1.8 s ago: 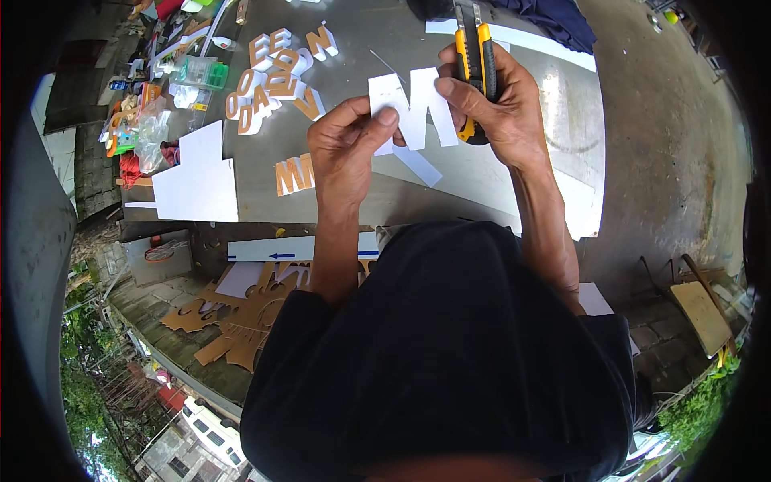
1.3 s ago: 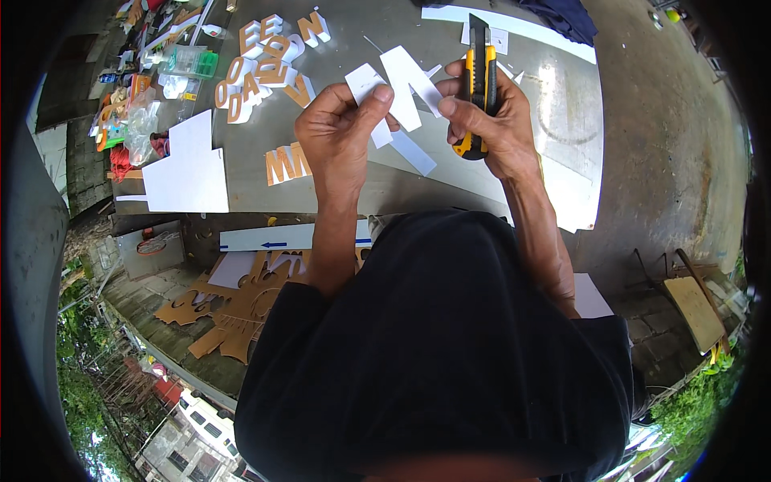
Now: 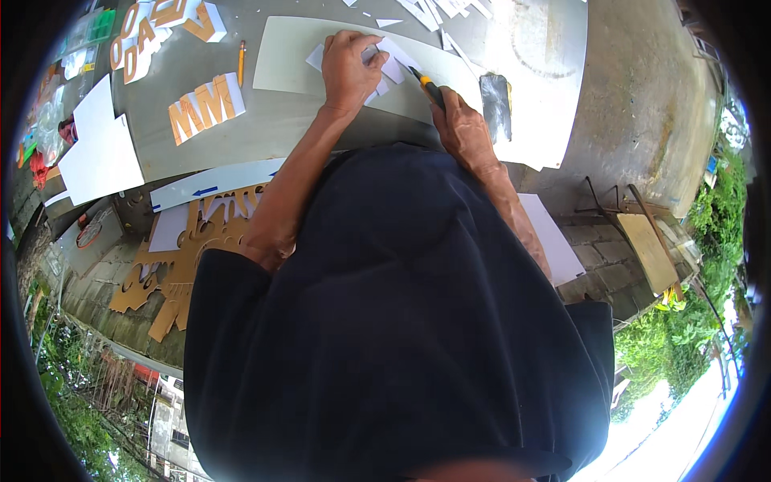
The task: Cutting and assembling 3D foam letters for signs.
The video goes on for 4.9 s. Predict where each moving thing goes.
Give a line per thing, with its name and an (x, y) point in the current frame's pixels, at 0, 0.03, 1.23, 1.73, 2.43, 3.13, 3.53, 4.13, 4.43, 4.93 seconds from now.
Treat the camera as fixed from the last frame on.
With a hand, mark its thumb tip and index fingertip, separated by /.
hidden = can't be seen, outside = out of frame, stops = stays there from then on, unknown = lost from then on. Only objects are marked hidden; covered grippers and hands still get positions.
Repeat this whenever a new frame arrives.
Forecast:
flat white foam letter M: (388, 65) (388, 66) (392, 63) (383, 66) (387, 61) (397, 44) (407, 60) (402, 53) (401, 35) (325, 19)
yellow and black utility knife: (434, 93) (433, 93) (430, 90) (461, 99) (450, 53) (439, 31) (438, 40) stops
brown-faced 3D letter M: (219, 100) (219, 100) (219, 100) (219, 100) (219, 100) (219, 100) (219, 100) (218, 95) (230, 86) (292, 41)
left hand: (383, 53)/(378, 38) (383, 53)/(378, 38) (384, 57)/(384, 40) (355, 51)/(360, 32) (380, 90)/(371, 35) (382, 81)/(373, 16) (374, 93)/(354, 43) (245, 90)/(192, 88) (254, 84)/(194, 77) (254, 40)/(283, 0)
right hand: (434, 109)/(444, 93) (433, 109)/(443, 94) (440, 108)/(444, 96) (457, 114)/(466, 104) (443, 70)/(455, 57) (446, 47)/(439, 46) (435, 69)/(431, 69) (437, 63)/(429, 60) (425, 55)/(420, 49) (330, 68)/(334, 39)

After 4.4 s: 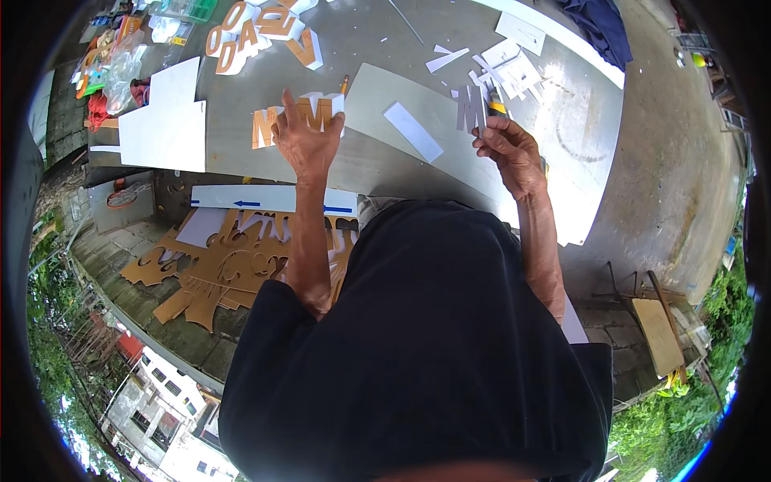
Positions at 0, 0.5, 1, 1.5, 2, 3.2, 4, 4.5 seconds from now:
flat white foam letter M: (471, 108) (424, 84) (441, 104) (438, 100) (431, 115) (444, 126) (440, 133) (445, 135)
brown-faced 3D letter M: (319, 112) (394, 94) (417, 112) (411, 108) (408, 113) (446, 129) (445, 138) (440, 140)
left hand: (338, 118)/(287, 93) (362, 81)/(387, 54) (399, 95)/(428, 76) (403, 96)/(428, 81) (407, 99)/(425, 85) (405, 115)/(446, 94) (382, 119)/(449, 97) (386, 119)/(445, 97)
right hand: (488, 130)/(484, 123) (420, 125)/(428, 102) (443, 155)/(435, 134) (445, 156)/(436, 133) (452, 144)/(443, 100) (448, 166)/(459, 90) (446, 184)/(463, 94) (453, 175)/(466, 101)

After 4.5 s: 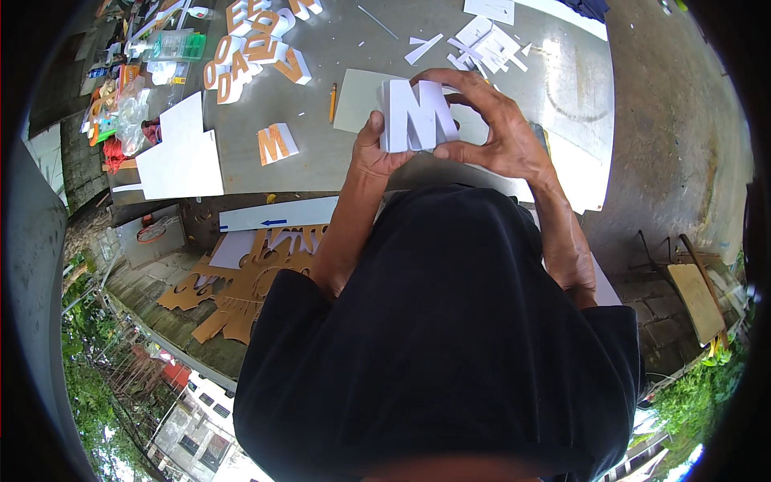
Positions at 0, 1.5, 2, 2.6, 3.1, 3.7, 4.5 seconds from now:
flat white foam letter M: (420, 116) (469, 61) (467, 71) (431, 73) (389, 84) (390, 114) (399, 118)
brown-faced 3D letter M: (407, 118) (373, 99) (312, 99) (306, 104) stops
brown-faced 3D letter M: (276, 143) (276, 143) (276, 143) (274, 140) (327, 116) (388, 120) (399, 124)
left hand: (366, 114)/(423, 83) (402, 116)/(332, 73) (338, 96)/(275, 95) (297, 136)/(246, 132) (290, 127)/(311, 83) (351, 110)/(396, 77) (364, 108)/(410, 89)
right hand: (438, 153)/(431, 79) (468, 99)/(490, 47) (464, 103)/(485, 50) (445, 106)/(453, 47) (413, 119)/(406, 44) (416, 140)/(395, 76) (417, 149)/(405, 85)

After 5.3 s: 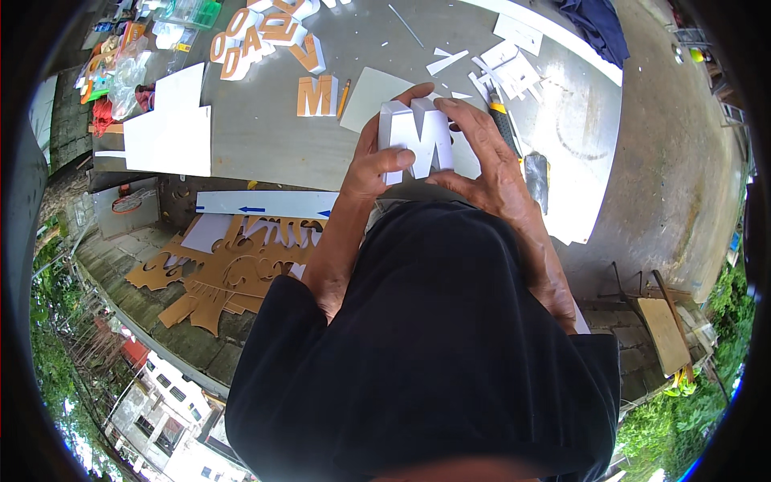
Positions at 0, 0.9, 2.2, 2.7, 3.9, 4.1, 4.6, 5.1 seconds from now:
flat white foam letter M: (418, 143) (419, 138) (419, 138) (416, 144) (420, 171) (425, 169) (421, 139) (420, 140)
brown-faced 3D letter M: (413, 133) (417, 142) (418, 142) (413, 140) (416, 148) (420, 146) stops
left hand: (407, 157)/(426, 92) (388, 122)/(428, 103) (387, 122)/(428, 106) (398, 147)/(432, 106) (406, 191)/(437, 107) (408, 192)/(440, 106) (403, 131)/(431, 109) (398, 123)/(433, 114)
right hand: (439, 179)/(439, 108) (431, 175)/(437, 100) (430, 175)/(432, 103) (437, 179)/(432, 108) (431, 200)/(454, 137) (432, 197)/(465, 137) (433, 186)/(460, 99) (434, 195)/(452, 106)

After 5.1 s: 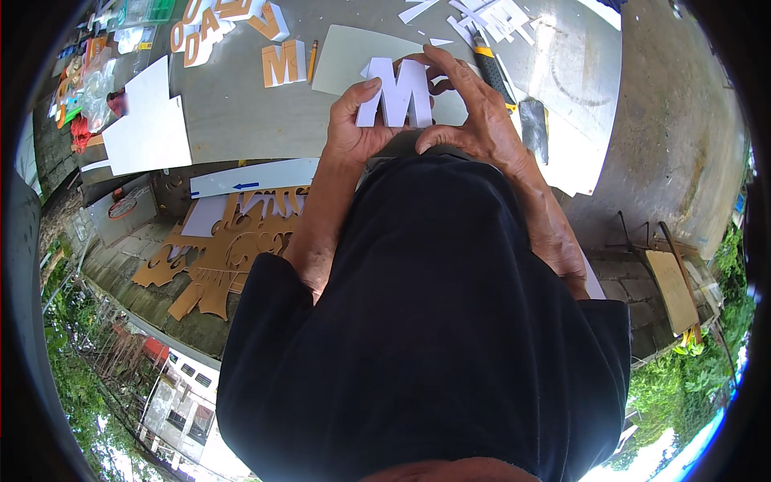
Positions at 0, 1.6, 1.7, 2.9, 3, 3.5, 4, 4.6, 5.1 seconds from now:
flat white foam letter M: (395, 93) (420, 83) (423, 82) (407, 88) (414, 84) (461, 74) (426, 93) (435, 119) (433, 121)
brown-faced 3D letter M: (394, 94) (402, 93) (402, 93) (398, 98) (391, 96) (402, 91) (420, 96) (427, 121) (429, 124)
left hand: (368, 78)/(411, 64) (379, 73)/(406, 58) (381, 72)/(406, 58) (361, 72)/(412, 62) (349, 67)/(407, 57) (357, 62)/(413, 54) (377, 62)/(417, 46) (387, 92)/(425, 83) (388, 97)/(423, 87)
right hand: (417, 152)/(426, 52) (432, 133)/(442, 49) (435, 132)/(445, 48) (405, 133)/(399, 41) (412, 130)/(405, 38) (453, 118)/(476, 32) (429, 135)/(436, 53) (443, 167)/(438, 77) (444, 160)/(438, 80)

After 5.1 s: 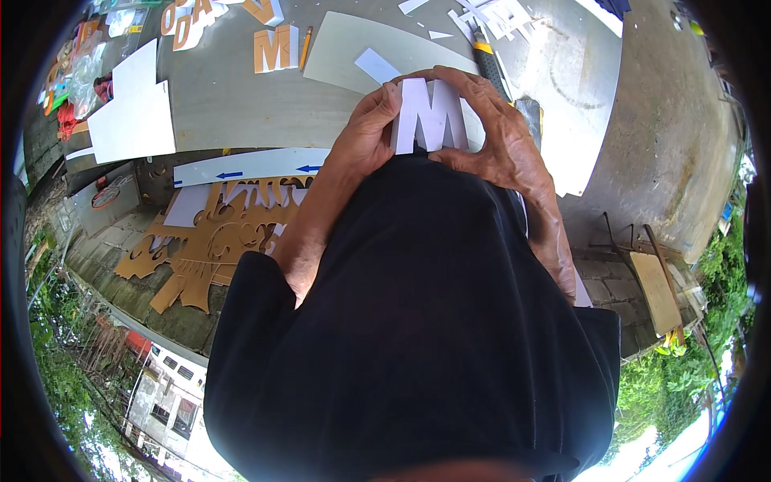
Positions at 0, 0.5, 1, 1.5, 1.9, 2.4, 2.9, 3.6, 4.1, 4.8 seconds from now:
flat white foam letter M: (430, 114) (429, 111) (430, 108) (428, 107) (421, 102) (418, 105) (458, 132) (488, 104) hidden hidden
brown-faced 3D letter M: (425, 117) (426, 114) (426, 111) (425, 110) (419, 105) (416, 104) (439, 104) (465, 106) (448, 95) (473, 88)
left hand: (385, 87)/(420, 79) (409, 90)/(427, 86) (415, 89)/(427, 86) (415, 88)/(426, 85) (406, 84)/(419, 77) (405, 92)/(413, 66) (444, 148)/(432, 61) (446, 128)/(479, 84) (448, 120)/(498, 92) (462, 126)/(413, 39)
right hand: (439, 155)/(439, 73) (440, 143)/(442, 70) (440, 142)/(444, 69) (438, 143)/(440, 72) (446, 150)/(456, 68) (449, 150)/(450, 68) (469, 139)/(467, 70) (499, 97)/(488, 68) (491, 92)/(456, 85) (511, 111)/(497, 66)

